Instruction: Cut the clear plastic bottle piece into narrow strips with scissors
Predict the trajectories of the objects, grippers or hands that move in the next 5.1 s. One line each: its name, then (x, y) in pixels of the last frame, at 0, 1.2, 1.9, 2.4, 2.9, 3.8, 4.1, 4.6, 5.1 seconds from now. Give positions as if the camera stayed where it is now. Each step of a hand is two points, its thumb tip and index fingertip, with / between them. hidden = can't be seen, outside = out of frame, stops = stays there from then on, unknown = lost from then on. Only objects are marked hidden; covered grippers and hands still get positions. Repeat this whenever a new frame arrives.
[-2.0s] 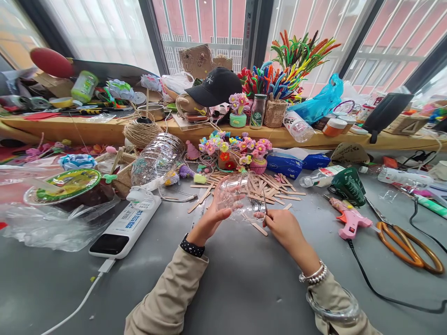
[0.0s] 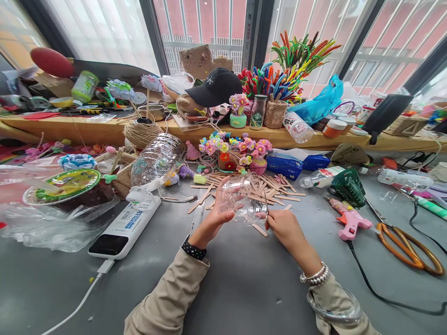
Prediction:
clear plastic bottle piece: (241, 199) (241, 198) (240, 198) (222, 186) (234, 196) (235, 198) stops
small metal scissors: (267, 207) (267, 207) (275, 206) (279, 204) (278, 206) (271, 208) (269, 207) (266, 204) (265, 205)
left hand: (233, 212)/(227, 176) (225, 203)/(230, 178) (227, 205)/(228, 177) (195, 184)/(222, 177) (218, 199)/(221, 176) (227, 206)/(225, 177) stops
right hand: (260, 212)/(266, 232) (257, 212)/(266, 229) (268, 205)/(272, 223) (259, 210)/(263, 215) (259, 212)/(256, 208) (258, 209)/(265, 219) (258, 213)/(261, 216) (260, 209)/(267, 221) (261, 211)/(267, 222)

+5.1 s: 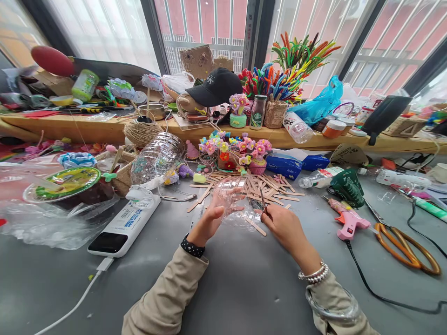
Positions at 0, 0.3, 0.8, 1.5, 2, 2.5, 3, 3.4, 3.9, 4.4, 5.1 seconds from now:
clear plastic bottle piece: (235, 199) (236, 200) (236, 200) (236, 200) (236, 201) (236, 201) (234, 200) (239, 200) (239, 203) (227, 212) (222, 211)
small metal scissors: (264, 205) (264, 204) (264, 204) (265, 205) (267, 208) (266, 206) (275, 203) (277, 198) (273, 200) (299, 197) (302, 211)
left hand: (224, 206)/(230, 179) (223, 206)/(228, 179) (222, 203)/(228, 177) (221, 198)/(231, 179) (221, 198)/(233, 180) (220, 197)/(232, 180) (206, 187)/(236, 180) (216, 187)/(239, 183) (235, 196)/(229, 185) (215, 185)/(221, 195) (204, 187)/(211, 195)
right hand: (260, 210)/(266, 222) (261, 210)/(266, 221) (261, 211)/(267, 222) (261, 212)/(269, 223) (262, 212)/(272, 222) (262, 208)/(271, 220) (266, 200)/(265, 218) (266, 202)/(260, 220) (263, 202)/(262, 219) (301, 206)/(300, 213) (264, 213)/(264, 216)

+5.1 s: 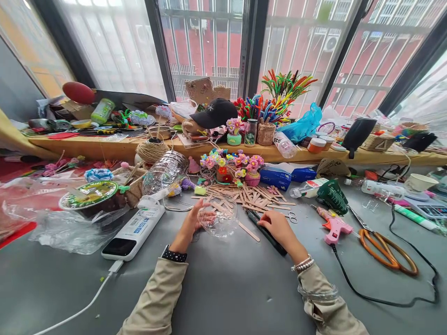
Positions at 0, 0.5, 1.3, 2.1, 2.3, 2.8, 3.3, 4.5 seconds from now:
clear plastic bottle piece: (221, 220) (221, 221) (205, 207) (220, 219) (233, 221) (237, 221) (234, 214) (236, 216)
dark green utility knife: (267, 233) (267, 233) (278, 214) (290, 224) stops
wooden popsicle stick: (249, 232) (249, 232) (249, 232) (255, 203) (245, 208) (246, 205) (240, 206) (244, 211)
left hand: (205, 198)/(210, 205) (204, 199)/(211, 205) (179, 198)/(191, 200) (203, 198)/(210, 205) (212, 200)/(223, 209) (233, 222)/(224, 200) (237, 216)/(225, 202) (240, 217)/(231, 207)
right hand: (259, 222)/(259, 225) (292, 201)/(299, 196) (279, 218)/(280, 216) (256, 209)/(257, 213) (252, 214)/(254, 215) (253, 210)/(254, 211) (247, 215)/(249, 215) (245, 227)/(243, 202)

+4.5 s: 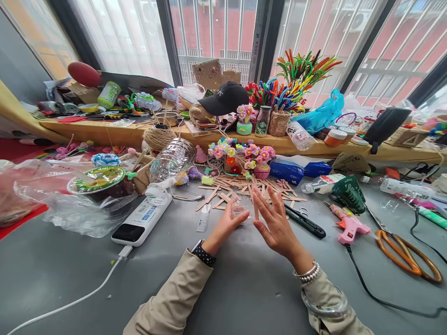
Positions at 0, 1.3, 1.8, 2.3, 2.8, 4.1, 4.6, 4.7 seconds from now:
wooden popsicle stick: (256, 205) (246, 199) (246, 199) (253, 204) (259, 205) (261, 208) stops
left hand: (249, 210)/(239, 198) (250, 213)/(240, 196) (251, 213)/(236, 195) (255, 218)/(232, 192) (250, 214)/(236, 190) (254, 229)/(230, 190) stops
right hand: (254, 220)/(255, 195) (246, 228)/(262, 193) (257, 210)/(272, 186) (252, 210)/(262, 191) (257, 206)/(265, 189) (258, 212)/(262, 188) stops

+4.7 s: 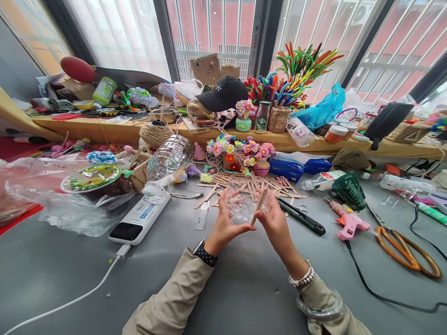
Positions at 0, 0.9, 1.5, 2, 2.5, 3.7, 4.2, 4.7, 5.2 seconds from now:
clear plastic bottle piece: (244, 207) (244, 206) (244, 205) (246, 200) (240, 199) (226, 184) (236, 182) (233, 184) (234, 185)
left hand: (254, 229)/(228, 188) (255, 227)/(229, 188) (251, 221)/(231, 190) (251, 218)/(228, 190) (248, 214)/(224, 188) (218, 188)/(221, 189) (244, 201)/(223, 171) (240, 204)/(227, 175) (240, 204)/(227, 176)
right hand: (257, 209)/(261, 187) (256, 208)/(261, 188) (255, 207)/(262, 189) (260, 204)/(257, 190) (261, 202)/(256, 205) (270, 206)/(266, 208) (267, 209)/(264, 211) (267, 204)/(267, 207) (263, 205)/(260, 208)

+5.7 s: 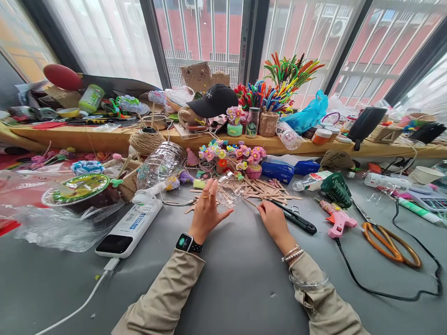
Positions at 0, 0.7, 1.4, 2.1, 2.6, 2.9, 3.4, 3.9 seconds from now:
pink hot glue gun: (338, 220) (338, 220) (338, 218) (342, 215) (347, 216) (348, 207) (342, 201) (352, 202)
left hand: (234, 208)/(219, 182) (232, 207)/(216, 181) (231, 206)/(215, 181) (231, 206)/(214, 181) (231, 205)/(214, 181) (231, 205)/(214, 181) (231, 206)/(215, 181) (231, 205)/(210, 181)
right hand: (259, 207)/(258, 212) (262, 210)/(257, 204) (332, 214)/(355, 224) (341, 222)/(340, 224) (349, 222)/(358, 222) (350, 218)/(355, 214) (350, 216)/(350, 208) (348, 213)/(358, 210)

